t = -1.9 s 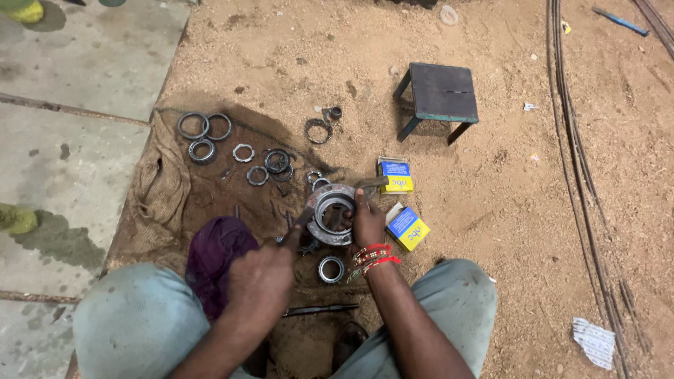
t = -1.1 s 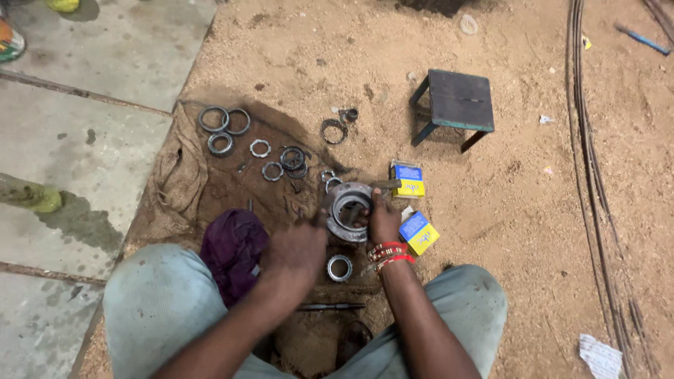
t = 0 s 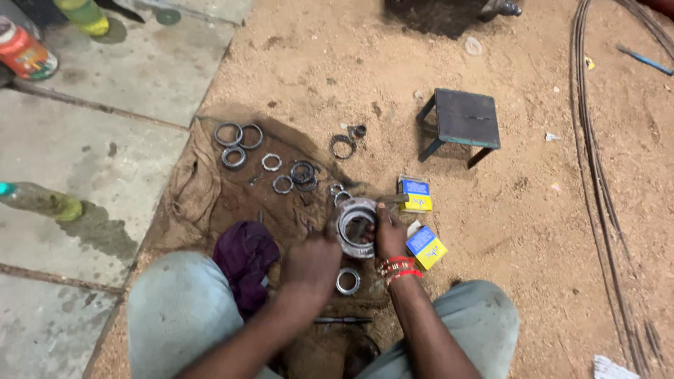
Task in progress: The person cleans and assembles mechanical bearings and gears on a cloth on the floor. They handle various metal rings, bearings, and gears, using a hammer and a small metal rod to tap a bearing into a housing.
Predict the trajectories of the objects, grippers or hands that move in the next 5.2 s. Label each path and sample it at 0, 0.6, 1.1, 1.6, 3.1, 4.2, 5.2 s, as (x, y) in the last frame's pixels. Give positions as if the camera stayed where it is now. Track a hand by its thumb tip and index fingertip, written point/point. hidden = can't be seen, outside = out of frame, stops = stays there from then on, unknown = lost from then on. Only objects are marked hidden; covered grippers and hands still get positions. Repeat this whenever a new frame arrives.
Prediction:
flat dark metal file: (332, 226) (327, 237) (331, 226) (326, 232) (326, 221) (322, 225) (316, 232)
left hand: (327, 255)/(325, 261) (318, 269)/(317, 273) (326, 251)/(325, 252) (320, 257)/(318, 238) (313, 249)/(312, 228) (314, 250)/(316, 227) (310, 260)/(308, 257)

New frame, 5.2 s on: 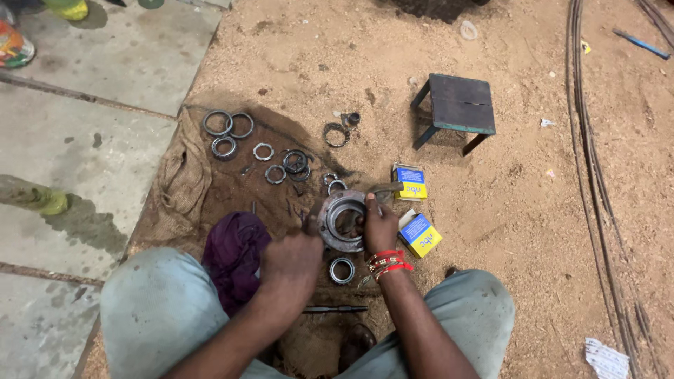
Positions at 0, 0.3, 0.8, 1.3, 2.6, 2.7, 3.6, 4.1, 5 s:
round flanged metal bearing housing: (345, 221) (345, 220) (346, 224) (346, 223) (346, 225) (348, 224) (372, 256) (365, 265) (371, 264)
flat dark metal file: (311, 223) (311, 225) (315, 223) (313, 235) (315, 232) (321, 220) (271, 228) (243, 233) (243, 233)
left hand: (305, 252)/(302, 249) (301, 260)/(303, 238) (307, 251)/(305, 242) (305, 264)/(306, 256) (309, 261)/(307, 256) (313, 243)/(317, 218) (298, 222)/(292, 201) (337, 266)/(341, 238) (336, 263)/(344, 238)
right hand: (371, 195)/(362, 203) (371, 195)/(361, 204) (372, 199)/(362, 208) (370, 198)/(362, 204) (371, 197)/(361, 210) (371, 198)/(362, 209) (410, 223)/(395, 236) (398, 234)/(384, 244) (412, 232)/(391, 239)

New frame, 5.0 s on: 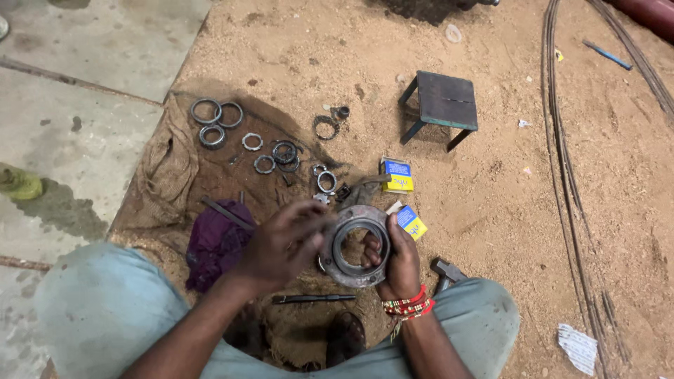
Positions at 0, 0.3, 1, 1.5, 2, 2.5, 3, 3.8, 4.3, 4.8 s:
round flanged metal bearing housing: (356, 246) (370, 241) (363, 232) (353, 228) (304, 248) (202, 163) (171, 179) (216, 172) (291, 214) (302, 196)
flat dark metal file: (229, 215) (229, 215) (229, 215) (229, 215) (229, 215) hidden hidden (257, 245) (422, 220) (362, 229)
left hand: (323, 243)/(332, 219) (341, 272)/(349, 241) (331, 241)/(330, 225) (334, 250)/(326, 210) (310, 224)/(303, 219) (168, 148)/(193, 154) (105, 177)/(144, 168) (167, 157)/(200, 160) (267, 183)/(288, 199) (279, 183)/(300, 192)
right hand: (396, 216)/(375, 223) (413, 216)/(393, 219) (414, 220)/(384, 223) (401, 222)/(370, 216) (335, 244)/(324, 233) (314, 289)/(287, 274) (220, 212)/(220, 205) (274, 242)/(293, 238) (419, 258)/(419, 239) (367, 256)/(370, 232)

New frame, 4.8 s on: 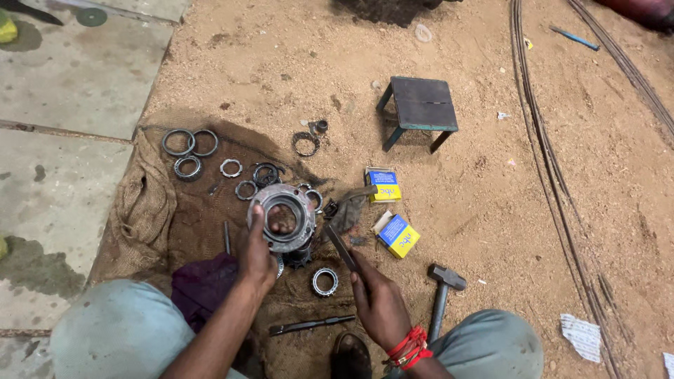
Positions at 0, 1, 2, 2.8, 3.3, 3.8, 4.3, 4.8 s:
round flanged metal bearing housing: (281, 218) (287, 231) stops
flat dark metal file: (343, 253) (328, 251) (325, 248) stops
left hand: (255, 208)/(279, 214) (281, 217)/(281, 212) stops
right hand: (354, 275)/(355, 249) (340, 279)/(336, 248) (336, 273)/(331, 241) (337, 272)/(329, 240) (335, 258)/(326, 227) (337, 266)/(327, 232) (337, 258)/(329, 229) (336, 268)/(329, 237)

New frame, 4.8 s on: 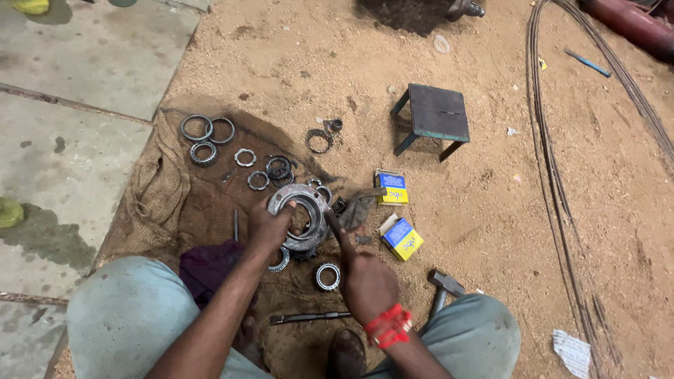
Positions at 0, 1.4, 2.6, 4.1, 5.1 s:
flat dark metal file: (339, 234) (337, 230) (334, 240) (335, 249) (335, 248)

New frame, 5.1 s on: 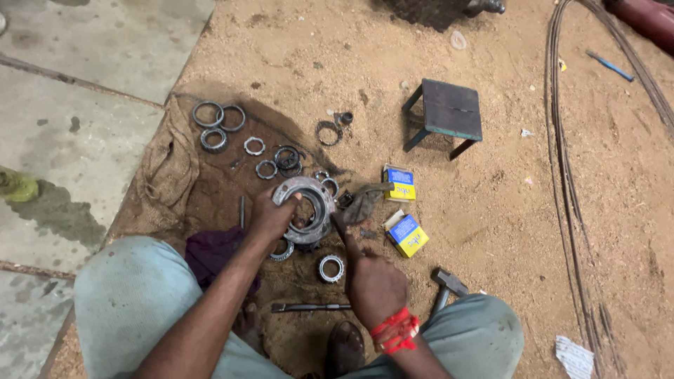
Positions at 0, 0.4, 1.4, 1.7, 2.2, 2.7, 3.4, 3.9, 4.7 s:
round flanged metal bearing housing: (303, 210) (301, 211) (303, 214) (301, 213) (308, 214) (316, 224) (313, 200) (333, 200) (306, 200)
flat dark metal file: (344, 236) (343, 222) (344, 230) (341, 235) (345, 218) (352, 228) (380, 241) (381, 242) (352, 225)
left hand: (300, 195)/(302, 189) (297, 200)/(298, 191) (298, 203)/(298, 196) (298, 201)/(298, 194) (303, 205)/(302, 196) (314, 212)/(312, 203) (305, 206)/(314, 180) (323, 202)/(337, 183) (300, 183)/(296, 182)
right hand: (355, 260)/(344, 223) (350, 253)/(344, 219) (354, 256)/(348, 224) (355, 261)/(342, 228) (354, 245)/(347, 210) (363, 249)/(355, 227) (388, 256)/(387, 239) (386, 256)/(385, 237) (361, 247)/(359, 224)

